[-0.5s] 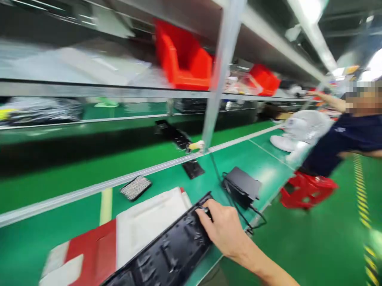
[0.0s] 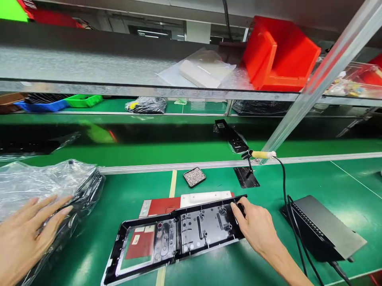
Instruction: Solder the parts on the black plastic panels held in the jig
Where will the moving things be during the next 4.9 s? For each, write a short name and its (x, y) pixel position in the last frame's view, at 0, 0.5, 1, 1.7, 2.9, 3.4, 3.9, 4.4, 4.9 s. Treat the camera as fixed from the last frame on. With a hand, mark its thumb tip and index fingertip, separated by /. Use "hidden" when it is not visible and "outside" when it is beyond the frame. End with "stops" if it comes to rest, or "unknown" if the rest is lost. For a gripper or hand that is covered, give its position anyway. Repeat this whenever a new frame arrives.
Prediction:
black plastic panel: (178, 236) (175, 222) (174, 219) (178, 215) stops
yellow-handled soldering iron: (260, 155) (260, 155) (260, 155) (260, 155) (261, 153) (283, 154) (293, 164) (276, 167) (273, 167)
right hand: (233, 202)/(239, 211) (224, 199)/(228, 204) (219, 207)/(223, 209) (241, 205)/(238, 201) (257, 154)/(266, 150) (296, 149)/(290, 148) (312, 156)/(320, 149) (285, 160)/(293, 155) (280, 160)/(285, 154)

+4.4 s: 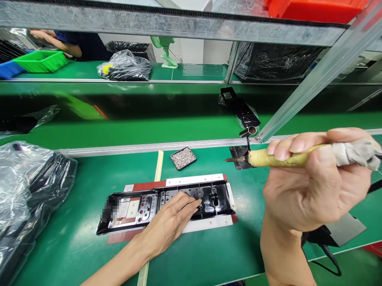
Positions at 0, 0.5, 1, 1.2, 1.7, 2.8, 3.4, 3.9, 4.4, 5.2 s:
yellow-handled soldering iron: (292, 157) (287, 157) (293, 157) (288, 157) (275, 158) (207, 206) (204, 204) (201, 207) (206, 207) (210, 207)
left hand: (192, 214)/(204, 203) (197, 210)/(205, 206) (192, 211)/(205, 201) (190, 213)/(202, 204) (185, 214)/(200, 206) (169, 210)/(173, 202) (169, 211)/(173, 202) (170, 211)/(173, 203) (169, 169)/(175, 169) (187, 152)/(184, 155)
right hand: (315, 148)/(337, 140) (304, 147)/(321, 138) (305, 148)/(330, 135) (305, 146)/(324, 136) (289, 148)/(304, 138) (220, 182)/(211, 204) (215, 181)/(206, 202) (211, 186)/(205, 205) (213, 187)/(206, 206) (214, 193)/(208, 207)

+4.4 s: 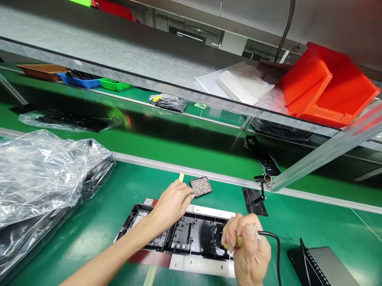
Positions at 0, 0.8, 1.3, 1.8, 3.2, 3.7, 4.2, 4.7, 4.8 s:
left hand: (192, 195)/(196, 195) (204, 182)/(201, 184) (208, 205)/(209, 207) (213, 224)/(214, 225) (206, 226)/(215, 230) (201, 197)/(205, 197) (198, 183)/(198, 187) (203, 182)/(200, 184) (203, 182)/(200, 185)
right hand: (248, 223)/(239, 239) (245, 230)/(237, 242) (249, 227)/(243, 241) (252, 227)/(245, 239) (251, 228)/(244, 241) stops

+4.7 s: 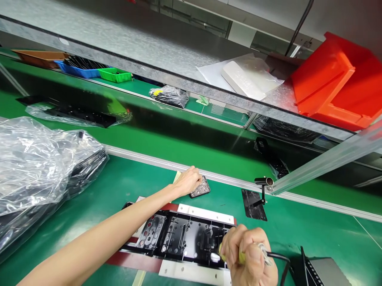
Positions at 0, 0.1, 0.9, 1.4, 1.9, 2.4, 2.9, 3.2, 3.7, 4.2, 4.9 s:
left hand: (201, 181)/(198, 184) (201, 181)/(198, 184) (184, 227)/(187, 233) (182, 244)/(188, 250) (175, 245)/(187, 245) (172, 245)/(189, 242) (183, 215)/(190, 214) (189, 181)/(190, 185) (194, 181)/(192, 185) (186, 194)/(184, 195) (189, 226)/(188, 232)

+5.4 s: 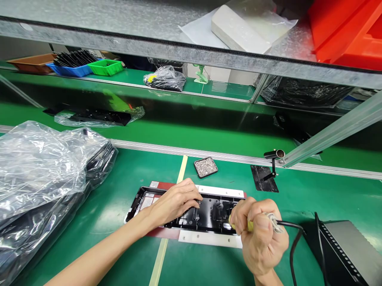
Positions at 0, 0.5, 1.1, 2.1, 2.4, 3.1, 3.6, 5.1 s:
yellow-handled soldering iron: (249, 224) (247, 225) (247, 224) (243, 222) (244, 221) (247, 223) (246, 222) (245, 215)
left hand: (198, 203)/(201, 204) (192, 206)/(202, 204) (188, 204)/(200, 200) (183, 205)/(193, 199) (183, 205)/(192, 200) (183, 205)/(192, 199) (184, 205)/(193, 198) (249, 200)/(250, 219)
right hand: (258, 211)/(251, 223) (257, 211)/(250, 225) (257, 210)/(249, 224) (255, 207)/(246, 218) (252, 206)/(243, 213) (257, 208)/(247, 215) (255, 208)/(246, 214) (239, 202)/(225, 181)

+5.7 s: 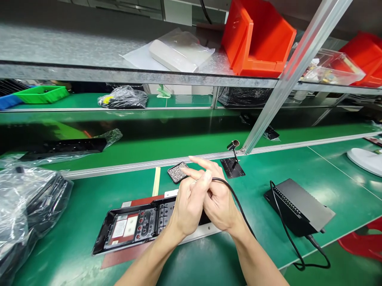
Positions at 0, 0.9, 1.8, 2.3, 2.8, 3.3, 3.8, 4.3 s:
left hand: (209, 173)/(205, 196) (203, 172)/(212, 184) (203, 172)/(208, 191) (196, 174)/(204, 185) (196, 175)/(204, 183) (196, 175)/(202, 186) (200, 177)/(202, 188) (195, 176)/(203, 186)
right hand: (196, 182)/(182, 168) (193, 188)/(181, 178) (192, 189)/(183, 180) (191, 191)/(182, 182) (191, 190)/(183, 184) (191, 191)/(182, 183) (192, 190)/(184, 185) (192, 190)/(184, 186)

